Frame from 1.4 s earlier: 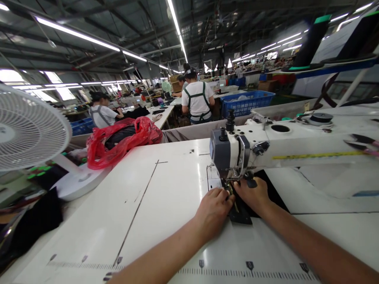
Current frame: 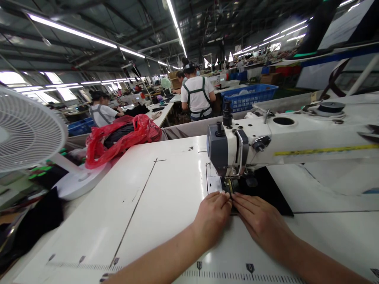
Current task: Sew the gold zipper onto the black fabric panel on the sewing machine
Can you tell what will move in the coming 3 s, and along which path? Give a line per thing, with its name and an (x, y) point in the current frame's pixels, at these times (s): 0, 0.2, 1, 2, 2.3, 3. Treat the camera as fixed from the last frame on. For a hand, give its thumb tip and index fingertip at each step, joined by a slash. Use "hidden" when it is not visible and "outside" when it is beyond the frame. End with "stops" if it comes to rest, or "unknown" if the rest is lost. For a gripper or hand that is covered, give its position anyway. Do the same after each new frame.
black fabric panel with gold zipper: (258, 190) (256, 188) (253, 185) (249, 179) stops
left hand: (231, 205)/(234, 203) (231, 200)/(233, 200) (227, 200)/(232, 197) (226, 191)/(228, 191) stops
right hand: (243, 208)/(231, 201) (241, 203)/(230, 198) (247, 200)/(231, 193) (243, 187)/(230, 185) (243, 187)/(230, 185) (240, 188)/(231, 185)

